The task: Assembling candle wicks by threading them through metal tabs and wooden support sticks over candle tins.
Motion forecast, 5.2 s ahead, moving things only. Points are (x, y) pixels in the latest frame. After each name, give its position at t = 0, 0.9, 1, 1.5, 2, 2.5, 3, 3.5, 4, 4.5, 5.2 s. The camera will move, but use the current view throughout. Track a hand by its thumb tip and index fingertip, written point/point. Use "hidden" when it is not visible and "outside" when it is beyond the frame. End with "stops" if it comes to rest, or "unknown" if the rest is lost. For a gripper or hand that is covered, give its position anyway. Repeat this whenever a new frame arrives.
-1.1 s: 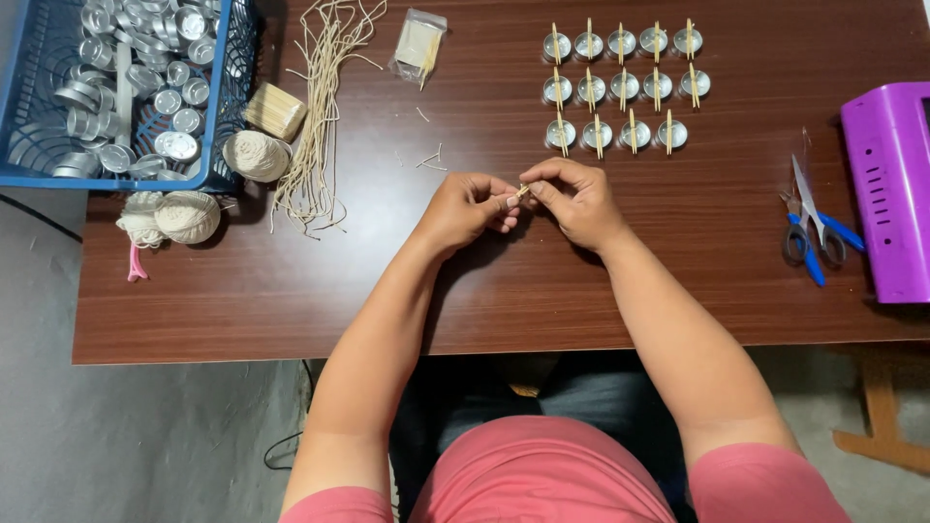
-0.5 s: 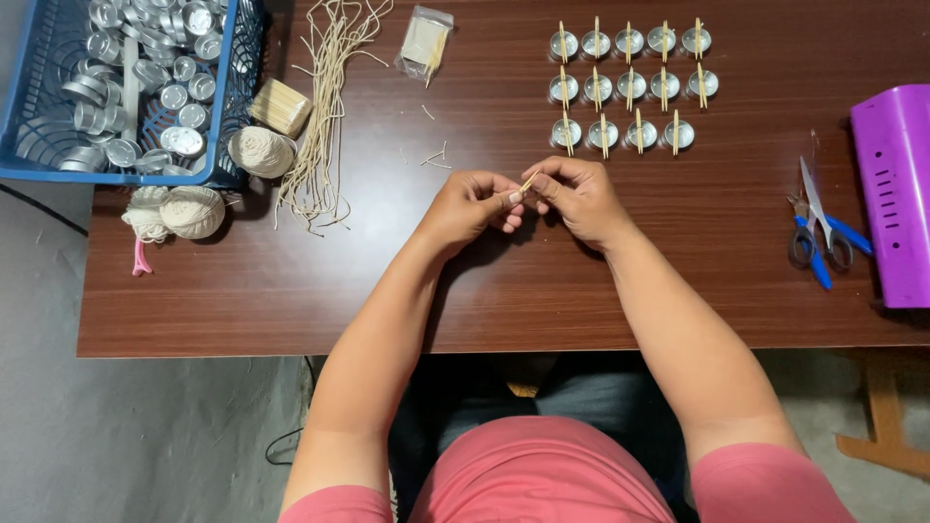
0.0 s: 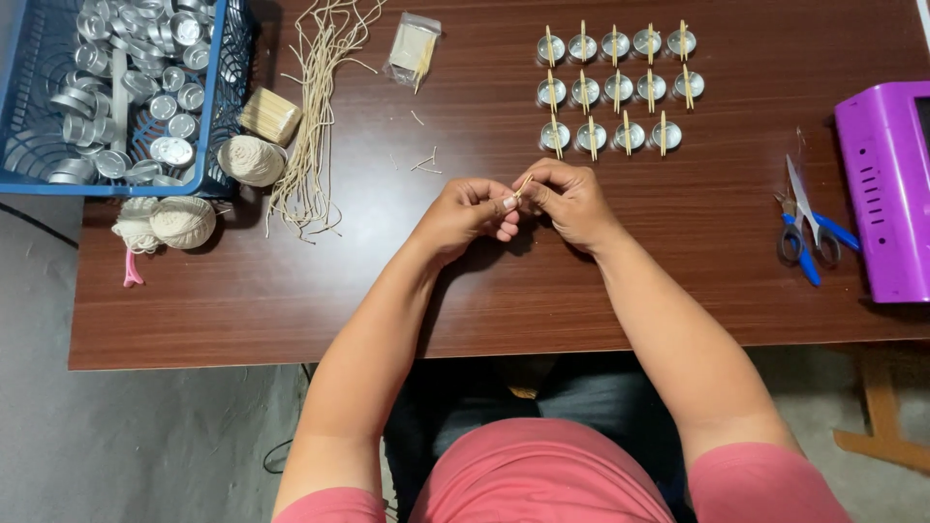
scissors with dark handles: (805, 216) (805, 216) (805, 216) (805, 216) (805, 216) (805, 216) (805, 216) (805, 216) (805, 216) (807, 207) (773, 231)
blue-handled cutting pliers: (802, 231) (802, 231) (802, 231) (802, 231) (802, 231) (802, 231) (802, 231) (802, 231) (802, 231) (802, 231) (785, 248)
right hand: (519, 183)/(514, 190) (515, 176)/(516, 187) (515, 174)/(517, 187) (510, 188)/(506, 191) (511, 187)/(506, 190) (524, 171)/(521, 184) (516, 175)/(513, 186) (528, 170)/(514, 168) (528, 174)/(527, 165) (779, 232)/(823, 195) (757, 235)/(782, 210)

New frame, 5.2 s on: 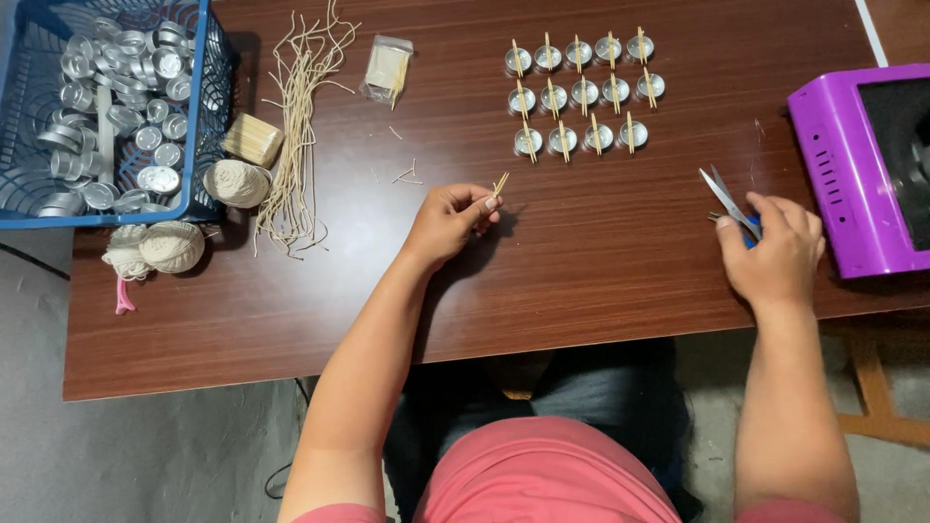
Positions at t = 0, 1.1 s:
blue-handled cutting pliers: (750, 232) (794, 226)
right hand: (727, 223)/(748, 198) (698, 165)/(693, 158)

